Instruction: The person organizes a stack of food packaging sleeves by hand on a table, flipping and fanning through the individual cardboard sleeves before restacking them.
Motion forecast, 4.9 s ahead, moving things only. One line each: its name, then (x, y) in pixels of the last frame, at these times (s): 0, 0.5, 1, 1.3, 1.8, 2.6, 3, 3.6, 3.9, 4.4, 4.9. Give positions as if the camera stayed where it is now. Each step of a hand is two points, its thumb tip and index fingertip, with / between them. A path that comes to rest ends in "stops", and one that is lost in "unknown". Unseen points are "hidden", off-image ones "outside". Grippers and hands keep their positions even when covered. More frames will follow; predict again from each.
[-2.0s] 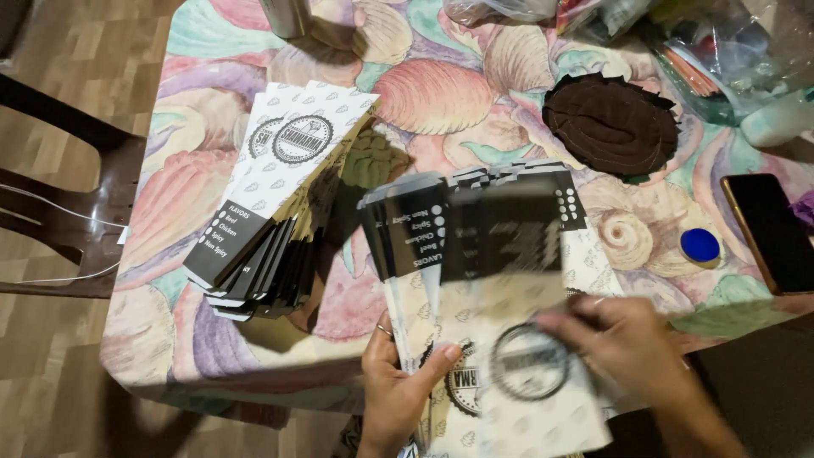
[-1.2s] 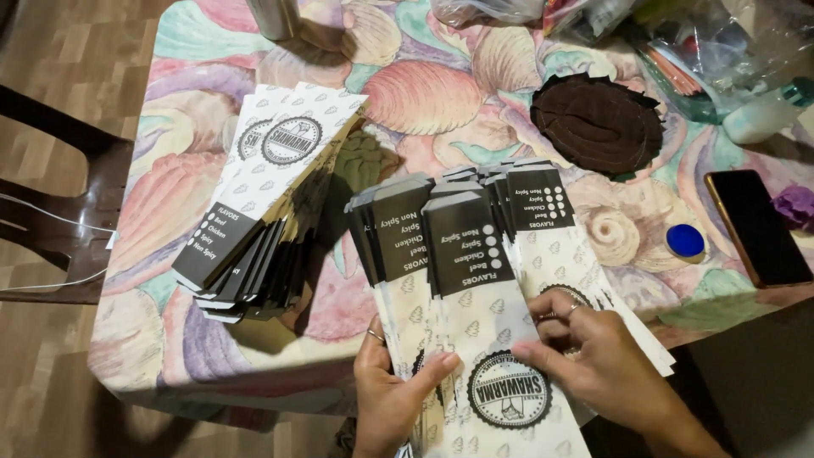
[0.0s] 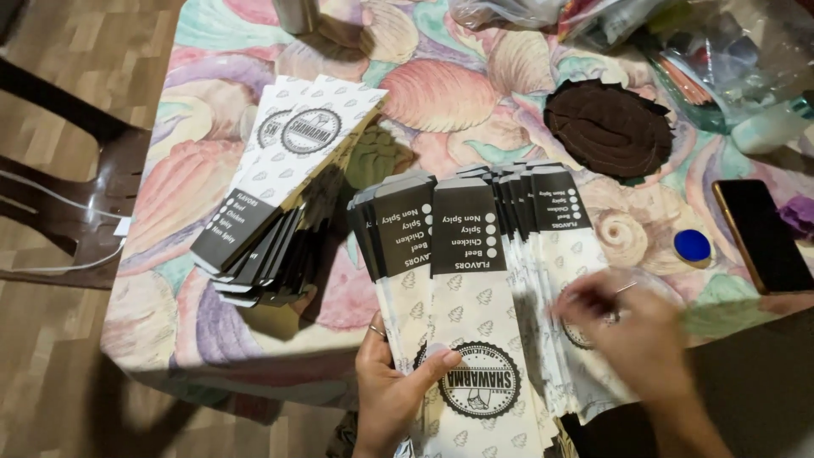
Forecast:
small stack of shawarma sleeves: (445, 318) (444, 320) (432, 315) (444, 313) (441, 319) (451, 317) (455, 317) (452, 319) (445, 313) (445, 291) (437, 292)
left hand: (458, 352)/(417, 298) (451, 354)/(421, 306) (449, 345)/(427, 303) (432, 339)/(407, 297) (433, 342)/(416, 302) (448, 346)/(414, 300) (464, 352)/(429, 304) (462, 351)/(434, 307) (459, 345)/(436, 304) (431, 282)/(382, 242) (444, 291)/(397, 253)
right hand: (545, 326)/(561, 304) (579, 295)/(599, 277) (535, 337)/(535, 345) (595, 286)/(607, 285) (590, 297)/(593, 296) (596, 293)/(603, 288) (521, 348)/(524, 339) (552, 328)/(561, 312) (517, 343)/(549, 360) (587, 270)/(608, 247) (541, 282)/(579, 226)

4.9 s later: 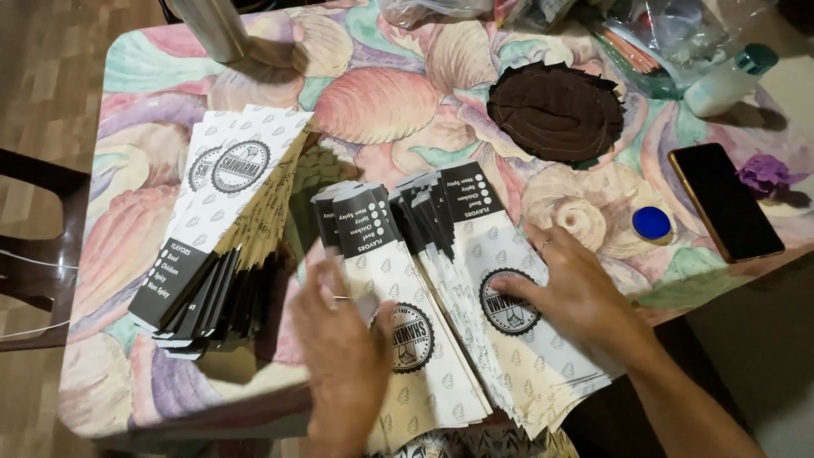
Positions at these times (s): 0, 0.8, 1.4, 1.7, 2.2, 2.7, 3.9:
thick stack of shawarma sleeves: (502, 293) (489, 306) (646, 162) (618, 182) (589, 166) (605, 155) (580, 139)
left hand: (399, 307)/(345, 276) (441, 323)/(430, 287) (498, 287)/(434, 198) (560, 274)/(523, 175) (554, 252)/(495, 145) (566, 251)/(499, 122) (536, 243)/(512, 182)
right hand: (491, 286)/(527, 220) (478, 305)/(498, 241) (575, 238)/(626, 193) (564, 259)/(593, 209) (560, 254)/(594, 184) (555, 247)/(571, 169) (553, 231)/(575, 203)

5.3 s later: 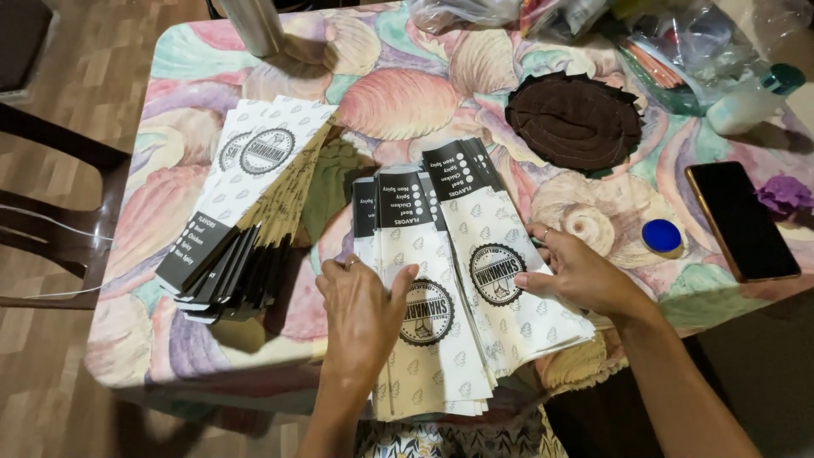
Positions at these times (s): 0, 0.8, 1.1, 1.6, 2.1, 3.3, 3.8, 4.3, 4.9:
small stack of shawarma sleeves: (417, 290) (419, 182) (429, 192) (427, 184) (430, 175) (451, 250) (451, 250) (451, 250) (456, 257)
thick stack of shawarma sleeves: (499, 258) (525, 229) stops
left hand: (407, 271)/(376, 292) (427, 208)/(391, 171) (432, 258)/(391, 190) (439, 245)/(381, 172) (416, 231)/(401, 202) (474, 258)/(470, 240) (475, 255)/(481, 260) (480, 281)/(481, 276) (454, 240)/(431, 251)
right hand: (527, 278)/(529, 228) (496, 271)/(523, 163) (421, 276)/(449, 189) (422, 255)/(461, 170) (432, 245)/(443, 196) (495, 249)/(493, 228) (492, 245)/(488, 245) (505, 243)/(491, 248) (499, 232)/(541, 202)

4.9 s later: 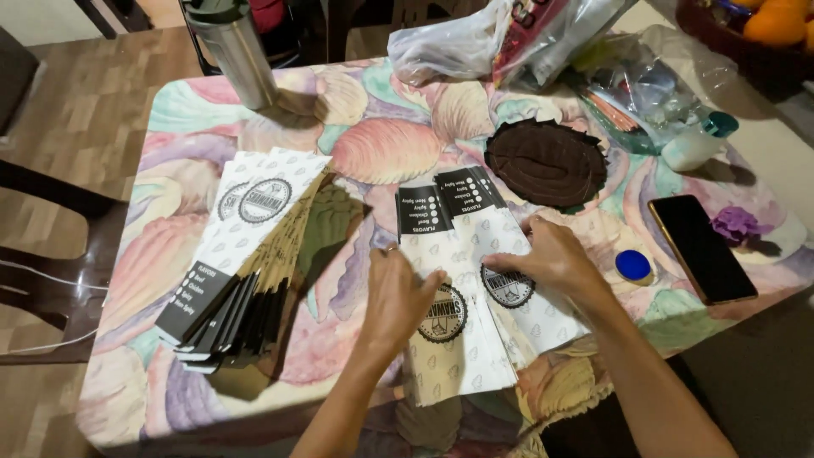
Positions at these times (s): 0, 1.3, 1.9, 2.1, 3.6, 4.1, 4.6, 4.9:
thick stack of shawarma sleeves: (506, 263) (489, 196) (479, 226) (417, 218) (438, 212) (437, 219) stops
single shawarma sleeve: hidden hidden hidden hidden hidden (470, 327) (469, 319) (486, 304)
left hand: (440, 277)/(419, 289) (432, 216)/(445, 190) (484, 254)/(447, 215) (437, 216)/(386, 205) (406, 264)/(415, 212) (450, 351)/(436, 324) (436, 357)/(437, 343) (311, 269)/(268, 305)
right hand: (482, 267)/(518, 238) (469, 254)/(520, 191) (477, 292)/(501, 232) (476, 277)/(479, 236) (478, 251)/(462, 207) (523, 335)/(509, 309) (553, 341)/(542, 326) (575, 319)/(567, 298)

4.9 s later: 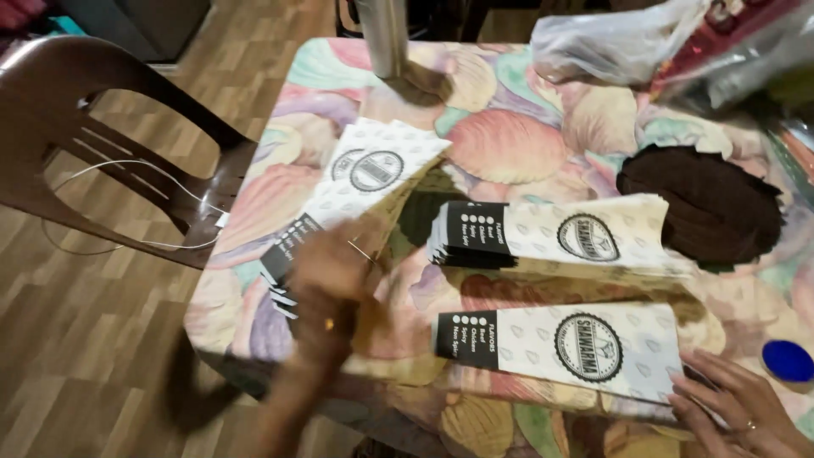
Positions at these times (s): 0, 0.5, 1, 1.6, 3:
fanned stack of shawarma sleeves: (343, 212) (343, 215) (350, 221) (354, 219) (491, 135)
left hand: (410, 261)/(362, 286) (340, 207)/(306, 217) (378, 213)/(342, 230) (376, 226)/(338, 228) (469, 139)/(469, 95)
right hand: (678, 398)/(676, 372) (362, 312)/(397, 262) (347, 226)/(376, 244) (358, 232)/(375, 242) (559, 211)/(545, 168)

